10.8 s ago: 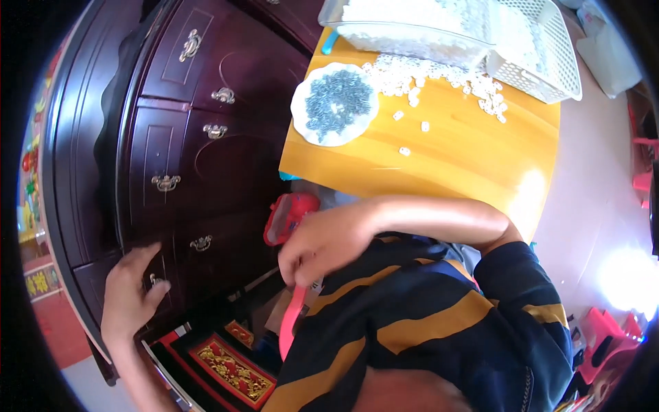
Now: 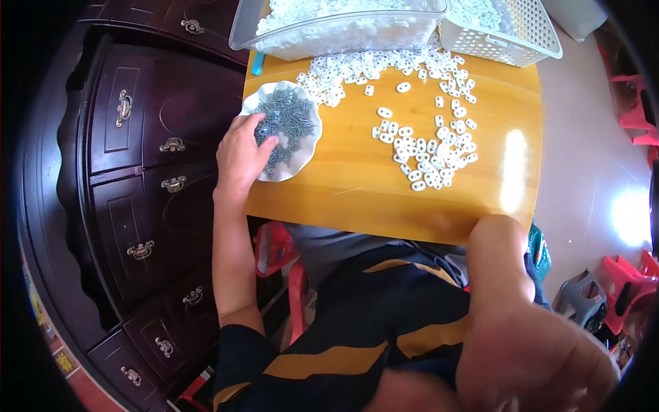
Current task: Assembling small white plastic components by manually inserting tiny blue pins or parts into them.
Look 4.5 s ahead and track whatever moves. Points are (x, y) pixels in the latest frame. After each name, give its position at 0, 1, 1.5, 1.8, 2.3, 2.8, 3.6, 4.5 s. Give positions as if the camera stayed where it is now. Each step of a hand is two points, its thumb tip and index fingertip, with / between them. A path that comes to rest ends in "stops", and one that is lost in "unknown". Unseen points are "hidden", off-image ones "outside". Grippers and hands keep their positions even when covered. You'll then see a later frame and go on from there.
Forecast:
pinch of tiny blue-grey springs: hidden (270, 118) (323, 118) (360, 121) (422, 129) stops
left hand: (273, 135)/(264, 116) (275, 120)/(275, 112) (409, 121)/(413, 117) (424, 129)/(424, 126) (405, 119)/(407, 116) (391, 168)/(395, 162) (398, 190)/(394, 189) (415, 204)/(414, 205)

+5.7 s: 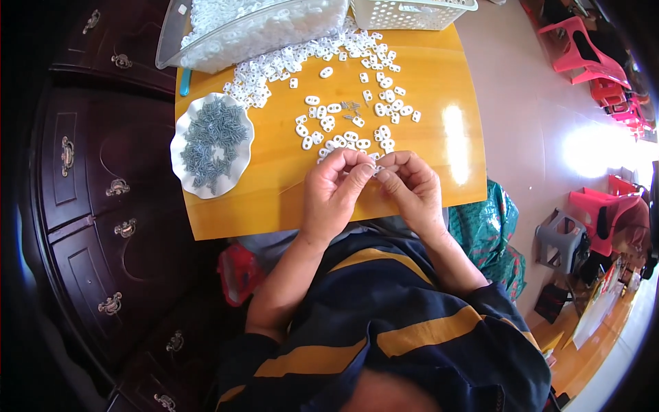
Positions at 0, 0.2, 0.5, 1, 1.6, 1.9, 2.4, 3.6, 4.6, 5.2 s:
small white two-hole plastic piece: (378, 169) (377, 170) (377, 170) (378, 170) (405, 156) (408, 155) (405, 157) (399, 158) (394, 160) (393, 160)
left hand: (371, 165)/(370, 166) (370, 165)/(369, 168) (370, 166)/(370, 167) (374, 168)/(372, 170) (370, 127)/(373, 123) (367, 137)/(369, 134) (370, 139)/(366, 143) (384, 151)/(384, 141) (384, 156)/(390, 143) (385, 155)/(390, 143)
right hand: (380, 174)/(379, 164) (381, 175)/(380, 165) (380, 176)/(380, 167) (381, 175)/(381, 170) (409, 159)/(409, 150) (411, 157)/(411, 150) (408, 160)/(408, 152) (403, 160)/(402, 151) (396, 164)/(397, 153) (395, 164)/(396, 155)

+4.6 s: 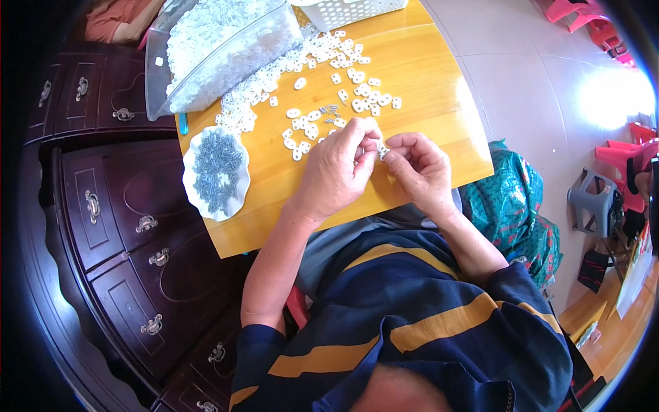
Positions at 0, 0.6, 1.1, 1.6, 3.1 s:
small white two-hole plastic piece: (384, 152) (383, 152) (383, 153) (383, 153) (400, 138)
left hand: (371, 151)/(372, 137) (371, 150)/(371, 137) (371, 150)/(372, 138) (378, 151)/(379, 140) (370, 135)/(373, 122)
right hand: (386, 156)/(386, 145) (386, 156)/(386, 147) (385, 156)/(386, 148) (385, 155)/(389, 151) (404, 140)/(401, 132)

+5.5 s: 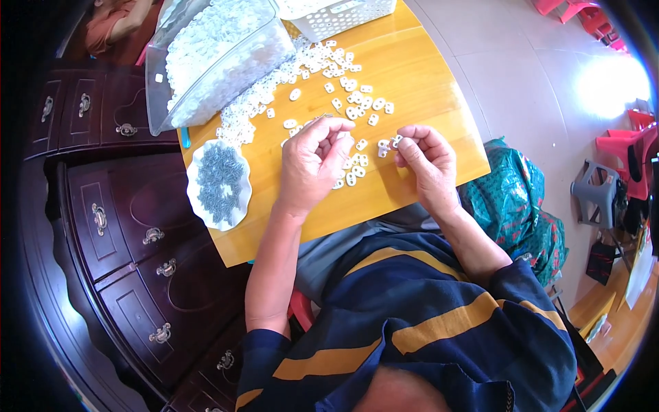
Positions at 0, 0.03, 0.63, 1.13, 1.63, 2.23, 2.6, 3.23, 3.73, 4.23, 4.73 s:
small white two-hole plastic piece: (397, 140) (397, 140) (390, 149) (384, 151) (384, 152) (380, 155) (375, 164) (380, 159) (379, 160) (382, 158) hidden
white oval plastic shell: hidden hidden (370, 148) (372, 150) (373, 151) (373, 155) (372, 164) (379, 158) (378, 159) (381, 158) hidden
left hand: (346, 140)/(347, 130) (349, 143)/(350, 132) (374, 157)/(374, 138) (377, 159)/(378, 141) (377, 160)/(378, 144) (376, 165)/(380, 146) (377, 173)/(385, 154) (384, 166)/(384, 145) (385, 168)/(385, 147) (385, 163)/(386, 147) (389, 166)/(387, 148)
right hand: (403, 142)/(399, 133) (403, 142)/(398, 133) (396, 148)/(391, 139) (391, 151)/(386, 144) (390, 151)/(386, 145) (388, 156)/(382, 149) (383, 160)/(375, 158) (392, 151)/(379, 157) (391, 154)/(378, 163) (393, 152)/(382, 163) (396, 155)/(385, 164)

